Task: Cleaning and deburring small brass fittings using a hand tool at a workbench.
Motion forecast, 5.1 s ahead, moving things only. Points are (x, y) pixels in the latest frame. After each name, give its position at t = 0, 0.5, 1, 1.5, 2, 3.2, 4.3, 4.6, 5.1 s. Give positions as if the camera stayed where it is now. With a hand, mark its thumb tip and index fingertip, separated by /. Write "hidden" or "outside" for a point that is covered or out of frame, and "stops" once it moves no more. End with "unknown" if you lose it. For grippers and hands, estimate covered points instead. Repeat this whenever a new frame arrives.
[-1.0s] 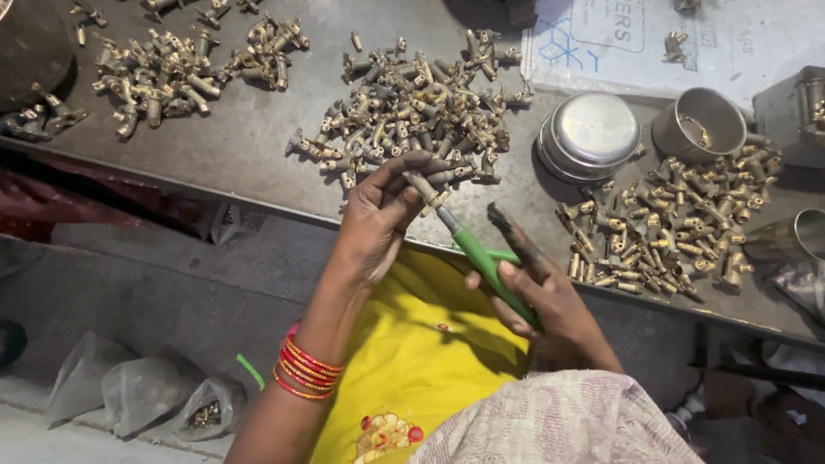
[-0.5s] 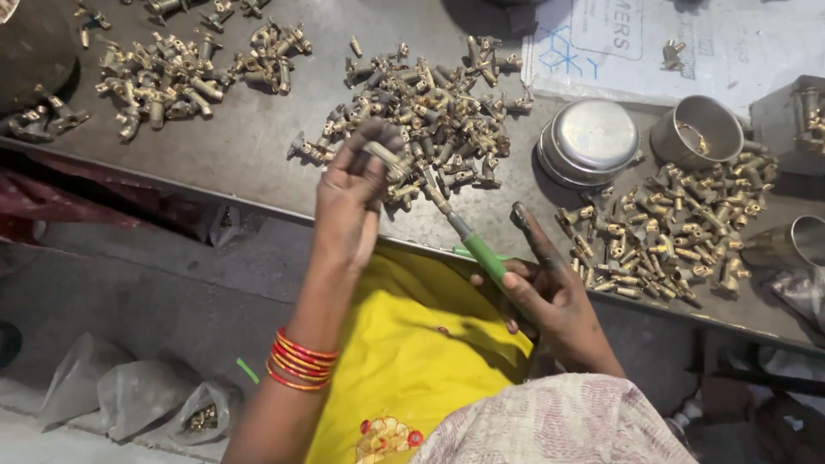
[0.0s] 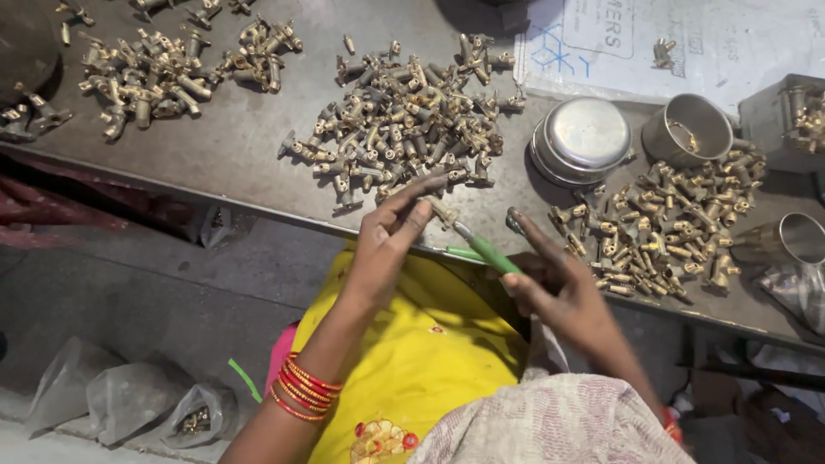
green-handled deburring tool: (487, 250) (583, 192) (615, 155) (620, 131) (670, 63) (471, 233) (478, 251) (458, 267) (462, 333)
flanged brass fitting: (437, 210) (562, 128) (608, 87) (561, 112) (614, 60) (603, 41) hidden hidden hidden
small bunch of brass fittings: hidden hidden (424, 173) (430, 202) (431, 205) (404, 190) (419, 213) (430, 188) (465, 257)
left hand: (429, 205)/(440, 182) (447, 180)/(459, 165) (436, 178)/(428, 160) (433, 187)/(432, 179) (434, 191)/(436, 184) (401, 183)/(402, 174) (428, 229)/(430, 201) (436, 205)/(445, 195) (485, 252)/(486, 258)
right hand: (510, 281)/(520, 215) (597, 216)/(639, 172) (631, 168)/(665, 133) (647, 132)/(645, 77) (693, 71)/(687, 2) (508, 256)/(511, 206) (503, 277)/(528, 211) (483, 284)/(492, 198) (453, 249)/(505, 169)

